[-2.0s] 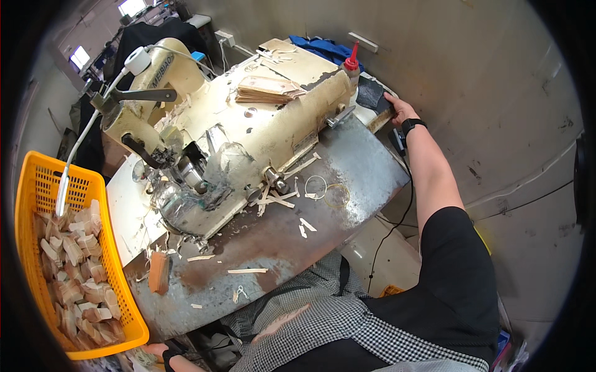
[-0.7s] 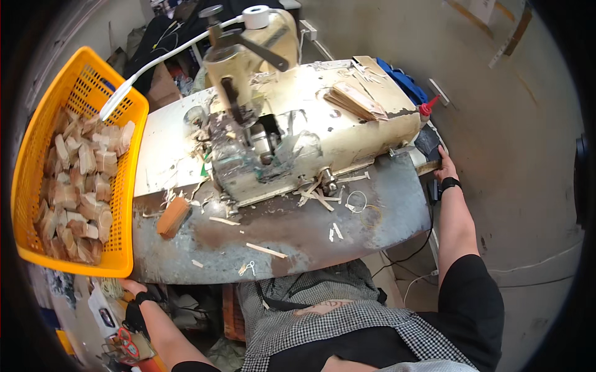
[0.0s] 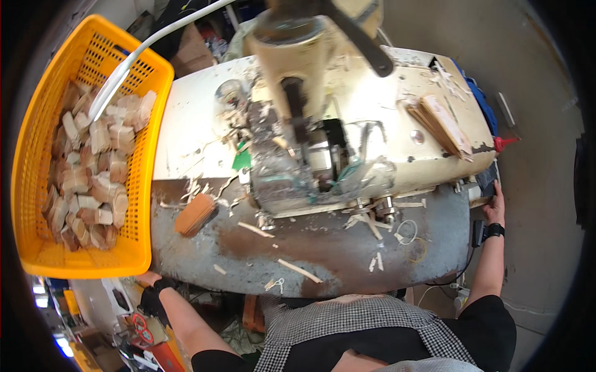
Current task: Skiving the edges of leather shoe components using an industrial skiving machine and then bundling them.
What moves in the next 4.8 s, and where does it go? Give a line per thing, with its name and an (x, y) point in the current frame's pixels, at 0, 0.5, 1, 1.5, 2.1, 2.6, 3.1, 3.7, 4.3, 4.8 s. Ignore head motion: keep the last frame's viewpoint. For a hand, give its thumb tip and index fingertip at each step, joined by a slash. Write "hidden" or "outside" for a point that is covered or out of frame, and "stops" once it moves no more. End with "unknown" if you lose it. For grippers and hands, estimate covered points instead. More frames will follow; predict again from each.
left hand: (130, 265)/(130, 259) (131, 261)/(129, 252) (132, 265)/(132, 255) (137, 264)/(138, 254) (129, 256)/(127, 249) (131, 257)/(127, 248) (126, 266)/(128, 260) (132, 260)/(140, 251) unknown
right hand: (494, 181)/(489, 179) (497, 174)/(490, 175) (498, 169)/(492, 170) (498, 172)/(490, 171) (493, 169)/(487, 172) (499, 171)/(496, 171) (492, 168)/(485, 169) (489, 162)/(487, 168) (491, 211)/(488, 215) (449, 237)/(453, 241)

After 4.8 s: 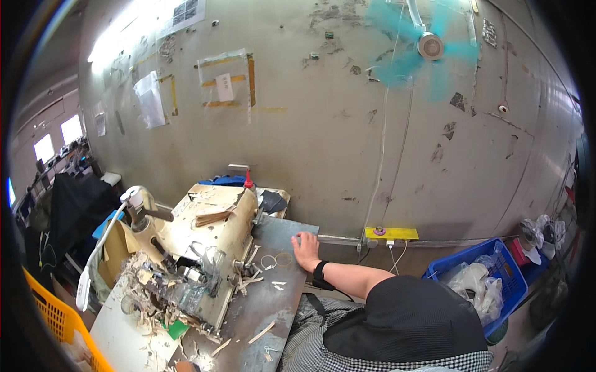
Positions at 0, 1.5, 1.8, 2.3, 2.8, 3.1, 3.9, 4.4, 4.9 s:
stack of brown leather pieces: (185, 366) (185, 366) (185, 366) (185, 366) (185, 366) outside outside (206, 350) (219, 341)
right hand: (293, 240)/(299, 238) (298, 250)/(302, 247) (298, 244)/(302, 239) (280, 207)/(284, 210) (283, 207)/(285, 210) (292, 202)/(294, 203) (236, 311)/(229, 305) outside/(208, 347) (235, 349)/(210, 333)

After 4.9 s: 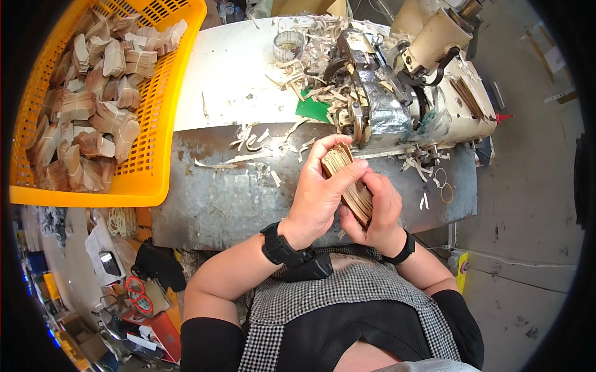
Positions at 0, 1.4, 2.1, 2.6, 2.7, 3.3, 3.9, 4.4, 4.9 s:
stack of brown leather pieces: (350, 184) (422, 185) (416, 190) (416, 187) (408, 192) (398, 147) (390, 145) (390, 146) (404, 159)
clump of pale leather shavings: (326, 93) (329, 100) (322, 104) (343, 8) (343, 8) hidden hidden hidden hidden
left hand: (359, 165)/(347, 137) (308, 106)/(303, 107) (304, 124)/(303, 119) (364, 147)/(398, 114) (378, 190)/(425, 168) (382, 129)/(405, 114) (267, 57)/(282, 40) (307, 57)/(306, 52) (396, 144)/(404, 136)
right hand: (346, 204)/(361, 172) (423, 197)/(431, 183) (416, 203)/(424, 190) (416, 202)/(424, 184) (398, 205)/(406, 184) (405, 167)/(414, 151) (404, 168)/(410, 155) (407, 168)/(412, 157) (415, 167)/(420, 155)

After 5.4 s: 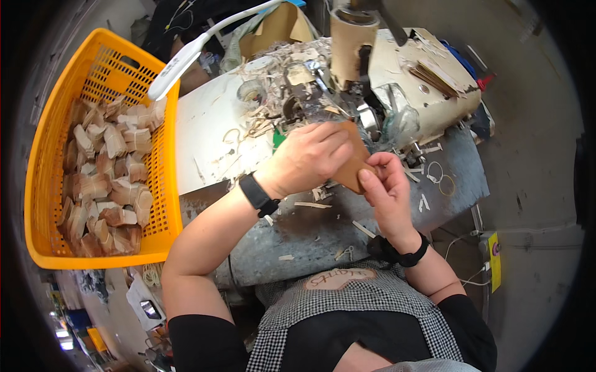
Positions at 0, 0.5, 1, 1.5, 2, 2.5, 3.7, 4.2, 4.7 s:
stack of brown leather pieces: (348, 158) (367, 150) (367, 156) (371, 151) (371, 145) (372, 141) (378, 141) stops
left hand: (335, 160)/(347, 144) (346, 157)/(357, 141) (337, 165)/(356, 146) (336, 160)/(358, 141) (334, 161)/(356, 141) (330, 152)/(354, 139) (332, 157)/(359, 138) (336, 158)/(358, 141) (337, 153)/(354, 140)
right hand: (364, 176)/(371, 164) (377, 168)/(383, 159) (372, 177)/(379, 166) (376, 170)/(383, 160) (377, 160)/(383, 155) (374, 156)/(380, 151) (376, 157)/(384, 147) (377, 156)/(383, 143) (376, 155)/(384, 141)

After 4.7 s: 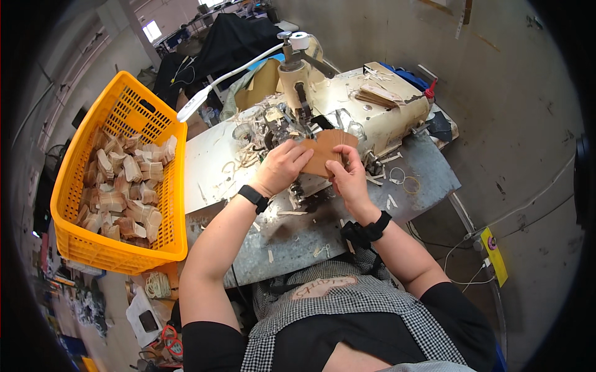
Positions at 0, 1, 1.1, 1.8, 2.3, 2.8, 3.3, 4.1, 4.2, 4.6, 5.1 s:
stack of brown leather pieces: (328, 152) (326, 154) (323, 155) (326, 148) (333, 147) (330, 148) (319, 174) (228, 245) (223, 253) (215, 267) (226, 270)
thin leather trimming strips: (374, 179) (374, 179) (374, 179) (374, 179) (374, 179) (374, 179) (374, 179) (360, 178) (360, 178) (285, 206) (260, 193)
left hand: (300, 163)/(310, 151) (295, 172)/(308, 153) (294, 176)/(306, 155) (295, 163)/(307, 150) (304, 161)/(314, 149) (300, 158)/(311, 149) (325, 169)/(334, 175) (238, 251)/(242, 243) (231, 258)/(235, 250) (221, 270)/(226, 263) (239, 281)/(235, 267)
right hand: (328, 160)/(334, 149) (322, 167)/(329, 151) (321, 168)/(328, 153) (320, 162)/(330, 148) (332, 161)/(341, 146) (329, 163)/(339, 148) (317, 203)/(321, 181) (358, 198)/(361, 171) (353, 196)/(363, 170) (291, 251)/(287, 217) (246, 247)/(244, 230)

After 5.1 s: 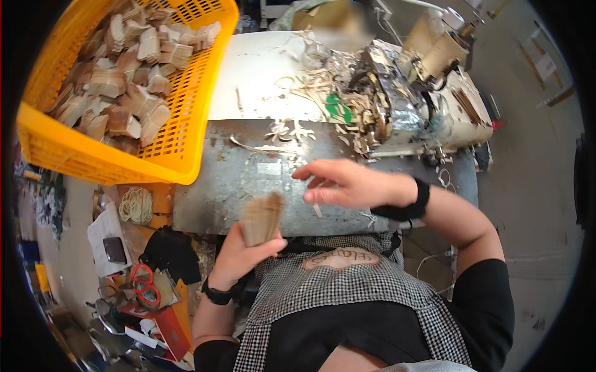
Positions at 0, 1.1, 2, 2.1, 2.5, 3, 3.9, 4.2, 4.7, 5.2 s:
stack of brown leather pieces: (262, 221) (407, 171) (409, 175) (405, 174) (368, 177) (343, 192) (394, 186) (395, 151) (398, 141) (396, 136)
single brown leather piece: hidden hidden hidden hidden hidden hidden hidden hidden (420, 117) (436, 130)
left hand: (280, 241)/(275, 219) (407, 187)/(406, 164) (401, 165)/(392, 162) (394, 168)/(386, 164) (345, 180)/(338, 178) (306, 196)/(302, 192) (388, 162)/(381, 160) (392, 123)/(385, 130) (397, 110)/(387, 115) (394, 111)/(385, 115)
right hand: (310, 201)/(301, 173) (427, 152)/(419, 145) (427, 146)/(426, 156) (425, 140)/(423, 151) (387, 136)/(381, 135) (352, 155)/(344, 152) (415, 158)/(419, 169) (452, 148)/(454, 152) (432, 131)/(439, 100) (423, 132)/(437, 121)

